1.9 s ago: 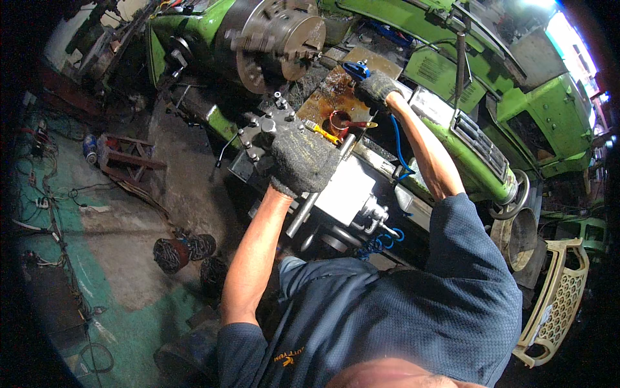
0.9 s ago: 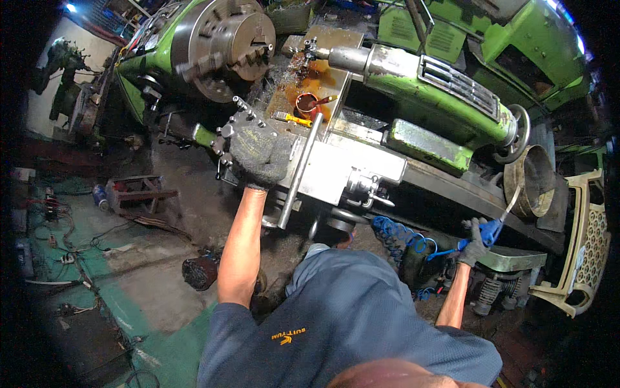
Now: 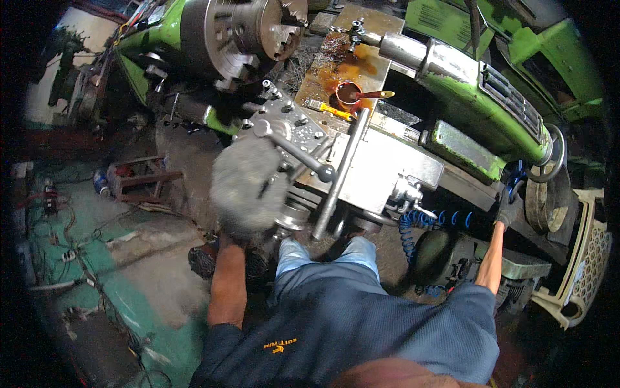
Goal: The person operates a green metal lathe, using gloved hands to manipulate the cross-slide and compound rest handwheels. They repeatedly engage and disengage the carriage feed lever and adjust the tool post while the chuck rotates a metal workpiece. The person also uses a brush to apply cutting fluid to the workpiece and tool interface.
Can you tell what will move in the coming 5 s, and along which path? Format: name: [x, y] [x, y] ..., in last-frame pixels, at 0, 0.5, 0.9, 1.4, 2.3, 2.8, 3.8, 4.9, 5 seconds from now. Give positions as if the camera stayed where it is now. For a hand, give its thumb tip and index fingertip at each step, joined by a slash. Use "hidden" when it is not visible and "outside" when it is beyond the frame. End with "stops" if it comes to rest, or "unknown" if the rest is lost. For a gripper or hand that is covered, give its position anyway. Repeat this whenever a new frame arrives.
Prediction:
long steel extension pipe: [342, 173] [342, 173] [342, 173] [342, 173] [342, 173] [342, 173] [342, 173] [365, 225] [351, 238]
T-handle chuck key: hidden [178, 102] [178, 102] [178, 102] [178, 102] [168, 98] [146, 48] outside outside
large round lathe chuck: [242, 34] [242, 34] [242, 34] [242, 34] [242, 34] [244, 16] [242, 22] stops
gear lever with black knob: hidden hidden hidden hidden [156, 18] [138, 27] stops
left hand: [274, 187]/[263, 171] [241, 165]/[233, 162] [240, 163]/[235, 165] [236, 158]/[235, 161] [155, 23]/[160, 15] [157, 99]/[159, 96] [134, 48]/[136, 42] outside outside
right hand: [506, 191]/[517, 191] [396, 282]/[410, 278] [329, 301]/[341, 301] [338, 279]/[347, 276] [216, 120]/[232, 103] [238, 74]/[258, 65] [231, 169]/[233, 163] [335, 240]/[336, 246] [313, 260]/[316, 260]

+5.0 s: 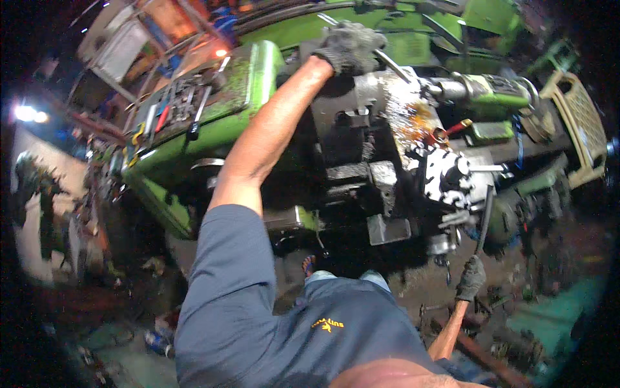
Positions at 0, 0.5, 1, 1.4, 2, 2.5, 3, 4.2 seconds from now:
long steel extension pipe: [483, 225] [439, 171] [435, 138] [443, 115] [454, 88] [454, 86] [453, 75] [494, 175]
T-handle chuck key: [360, 43] [377, 52] [378, 49] [375, 40] [375, 33] [374, 38] [367, 32] [356, 29]
left hand: [373, 60]/[377, 49] [394, 75]/[384, 55] [392, 77]/[399, 57] [393, 65]/[389, 52] [383, 46]/[381, 40] [377, 37]/[375, 35] [372, 43]/[370, 39] [375, 30]/[376, 25]
right hand: [474, 258]/[470, 260] [441, 219]/[446, 229] [449, 199]/[450, 196] [469, 174]/[478, 179] [495, 131]/[501, 133] [493, 126]/[500, 129] [493, 107]/[496, 105] [489, 211]/[493, 219]

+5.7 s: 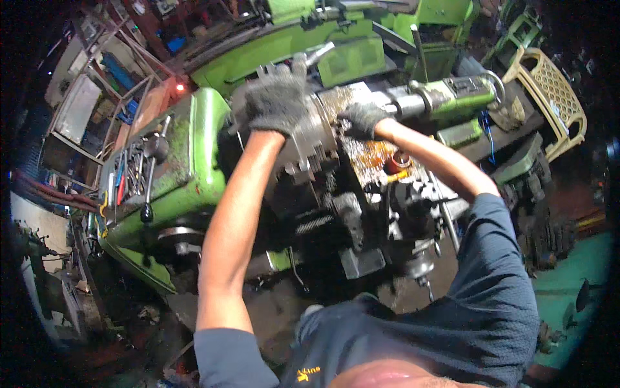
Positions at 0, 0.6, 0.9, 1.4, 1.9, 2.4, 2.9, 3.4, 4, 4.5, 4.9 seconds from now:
T-handle chuck key: [286, 78] [287, 82] [289, 75] [290, 74] [278, 69] [267, 76] [268, 77] [261, 80] [273, 73] [274, 75] [285, 65]
small metal sleeve workpiece: [343, 121] [351, 115] [389, 91] [508, 242] [438, 290] [531, 127] hidden hidden hidden hidden hidden
small hollow metal cylinder: hidden hidden hidden hidden hidden hidden hidden [457, 84] [485, 128] [494, 196] [461, 241]
left hand: [293, 79]/[295, 55] [300, 90]/[299, 59] [296, 80]/[299, 55] [295, 74]/[300, 52] [291, 74]/[294, 47] [280, 74]/[272, 58] [276, 73]/[274, 54] [269, 76]/[267, 60] [272, 75]/[270, 62] [285, 72]/[277, 55] [293, 61]/[287, 49]
right hand: [349, 132]/[346, 119] [362, 120]/[361, 116] [395, 106]/[394, 88] [498, 256]/[495, 254] [442, 288]/[437, 297] [532, 131]/[525, 137] [481, 137]/[480, 143] [457, 88]/[465, 77] [485, 125]/[474, 124] [488, 199]/[490, 186] [476, 237]/[459, 233]

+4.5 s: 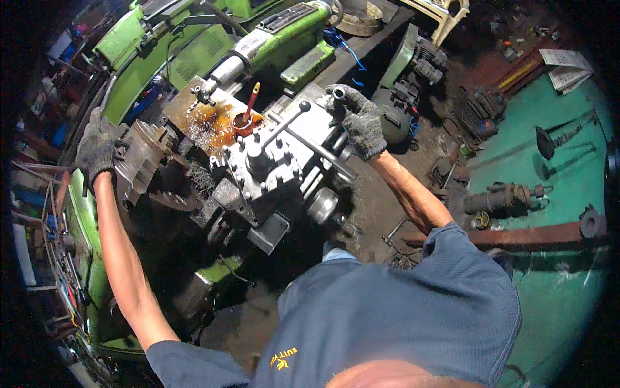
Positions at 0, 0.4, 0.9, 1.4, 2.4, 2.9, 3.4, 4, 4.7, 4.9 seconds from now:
T-handle chuck key: [102, 131] [104, 117] [92, 146] [89, 181] hidden hidden hidden hidden hidden hidden
small hollow metal cylinder: [338, 97] [317, 165] [253, 186] [207, 221] [203, 224] [204, 219] [204, 224] [207, 212] [212, 241] [215, 242]
right hand: [330, 105]/[330, 91] [331, 151]/[306, 159] [262, 170]/[237, 179] [208, 209]/[187, 221] [205, 230]/[196, 219] [201, 233]/[195, 227] [203, 241]/[196, 234] [212, 206]/[206, 201] [218, 222]/[207, 238] [224, 232]/[215, 243]

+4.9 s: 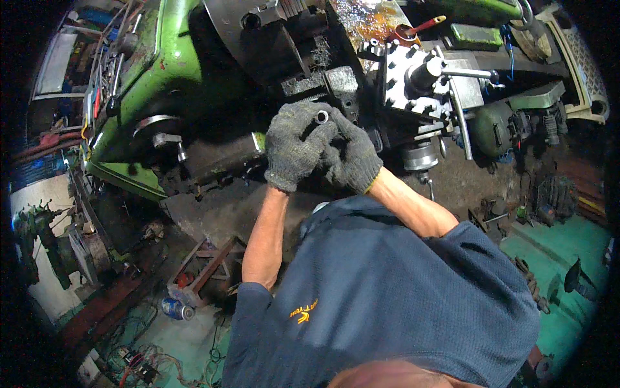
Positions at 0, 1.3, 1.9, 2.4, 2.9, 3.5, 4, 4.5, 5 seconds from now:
small hollow metal cylinder: [322, 117] hidden hidden hidden outside outside stops
left hand: [329, 128]/[325, 113] outside outside outside outside outside outside outside outside
right hand: [337, 115]/[320, 119] outside outside outside [343, 6]/outside [330, 2]/outside [337, 5]/outside [338, 7]/outside [330, 4]/outside

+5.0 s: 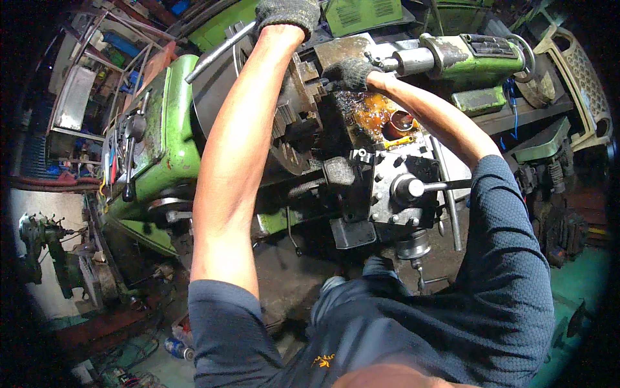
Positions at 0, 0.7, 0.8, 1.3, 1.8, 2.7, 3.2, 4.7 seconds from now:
long steel extension pipe: [449, 194] [449, 194] [449, 194] [449, 194] [449, 194] [449, 194] [450, 193] [384, 49]
T-handle chuck key: [247, 32] [221, 41] [220, 42] [238, 43] [244, 31] [252, 45] [269, 46] [263, 34]
left hand: outside/[304, 1] [211, 31]/[209, 30] [215, 28]/[211, 26] [213, 68]/[200, 87] [210, 21]/[203, 29] [330, 43]/[330, 32] [268, 53]/[261, 45] [274, 47]/[266, 43]
right hand: [329, 87]/[325, 78] [329, 87]/[321, 79] [329, 87]/[323, 78] [328, 88]/[324, 79] [329, 86]/[329, 80] [344, 80]/[336, 66] [455, 203]/[458, 201] [467, 67]/[464, 44]

